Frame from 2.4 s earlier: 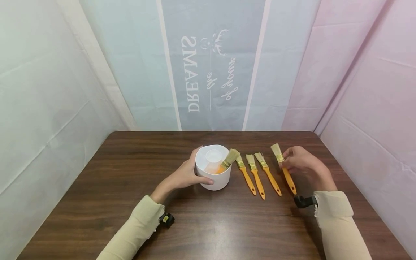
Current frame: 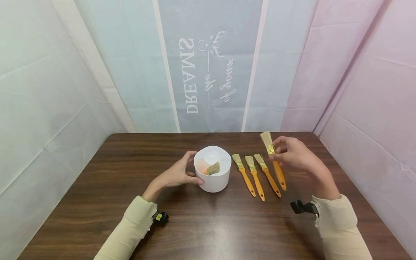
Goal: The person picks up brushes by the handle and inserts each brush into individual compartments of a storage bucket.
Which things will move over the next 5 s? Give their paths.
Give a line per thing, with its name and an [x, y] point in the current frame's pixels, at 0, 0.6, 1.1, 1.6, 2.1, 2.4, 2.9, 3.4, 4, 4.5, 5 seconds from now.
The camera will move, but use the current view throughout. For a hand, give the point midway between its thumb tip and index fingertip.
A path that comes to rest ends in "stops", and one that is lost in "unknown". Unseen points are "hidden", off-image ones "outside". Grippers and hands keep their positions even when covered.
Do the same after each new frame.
orange-handled paintbrush: [274, 160] [269, 156] [261, 153] [255, 149] [251, 147] [249, 147] [249, 145] [248, 144] [247, 142] stops
right hand: [275, 154] [270, 149] [263, 146] [258, 142] [255, 140] [253, 139] [253, 139] [253, 137] [254, 134] [254, 132] [253, 130]

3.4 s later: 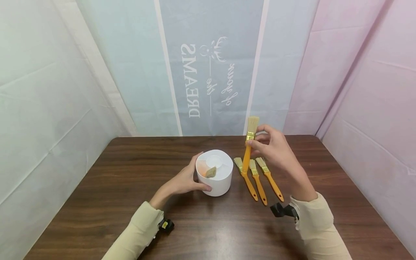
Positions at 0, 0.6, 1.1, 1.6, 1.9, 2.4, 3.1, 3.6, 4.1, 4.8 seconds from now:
orange-handled paintbrush: [249, 147] [248, 145] [248, 143] [247, 142] [244, 142] [242, 142] [241, 143] [240, 144] stops
right hand: [254, 140] [255, 137] [255, 135] [253, 133] [250, 134] [247, 134] [246, 132] stops

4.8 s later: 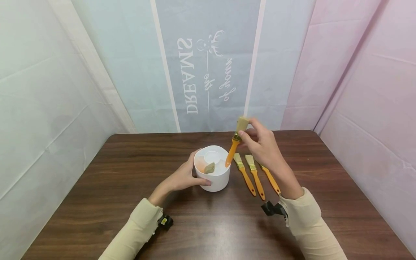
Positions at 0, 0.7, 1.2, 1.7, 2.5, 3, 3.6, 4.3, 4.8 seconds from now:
orange-handled paintbrush: [235, 142] [232, 145] [231, 147] [231, 147] [230, 150] [230, 151] [229, 152] stops
right hand: [242, 128] [237, 134] [237, 135] [235, 137] [234, 139] [233, 141] [231, 143] [232, 147] [234, 148]

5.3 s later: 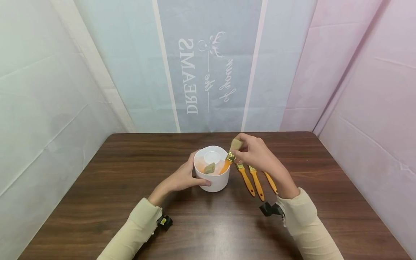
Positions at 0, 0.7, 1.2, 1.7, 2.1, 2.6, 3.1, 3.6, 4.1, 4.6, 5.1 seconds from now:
right hand: [235, 151] [234, 154] [233, 156] [232, 156] [232, 156] [231, 155] [238, 142] [256, 143] [267, 155] [268, 163] [267, 166]

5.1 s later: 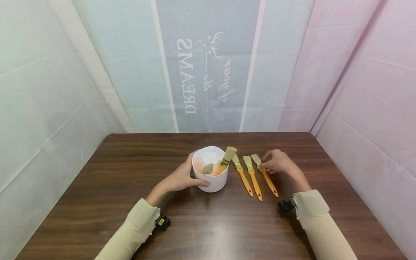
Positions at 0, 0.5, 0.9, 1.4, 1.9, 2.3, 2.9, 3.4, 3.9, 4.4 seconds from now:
orange-handled paintbrush: [265, 174] [265, 174] [265, 174] [265, 174] [265, 172] [265, 170] [263, 165] [261, 165] stops
right hand: [265, 166] [265, 168] [265, 168] [265, 167] [265, 164] [265, 160] [263, 156] [261, 154] stops

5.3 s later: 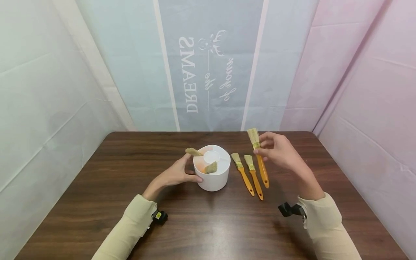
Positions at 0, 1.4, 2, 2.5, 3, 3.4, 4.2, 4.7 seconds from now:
orange-handled paintbrush: [259, 157] [248, 148] [247, 147] [245, 146] [242, 143] [241, 141] [238, 143] [238, 144]
right hand: [260, 148] [252, 138] [252, 135] [251, 134] [251, 133] [250, 131] [245, 135] [245, 135]

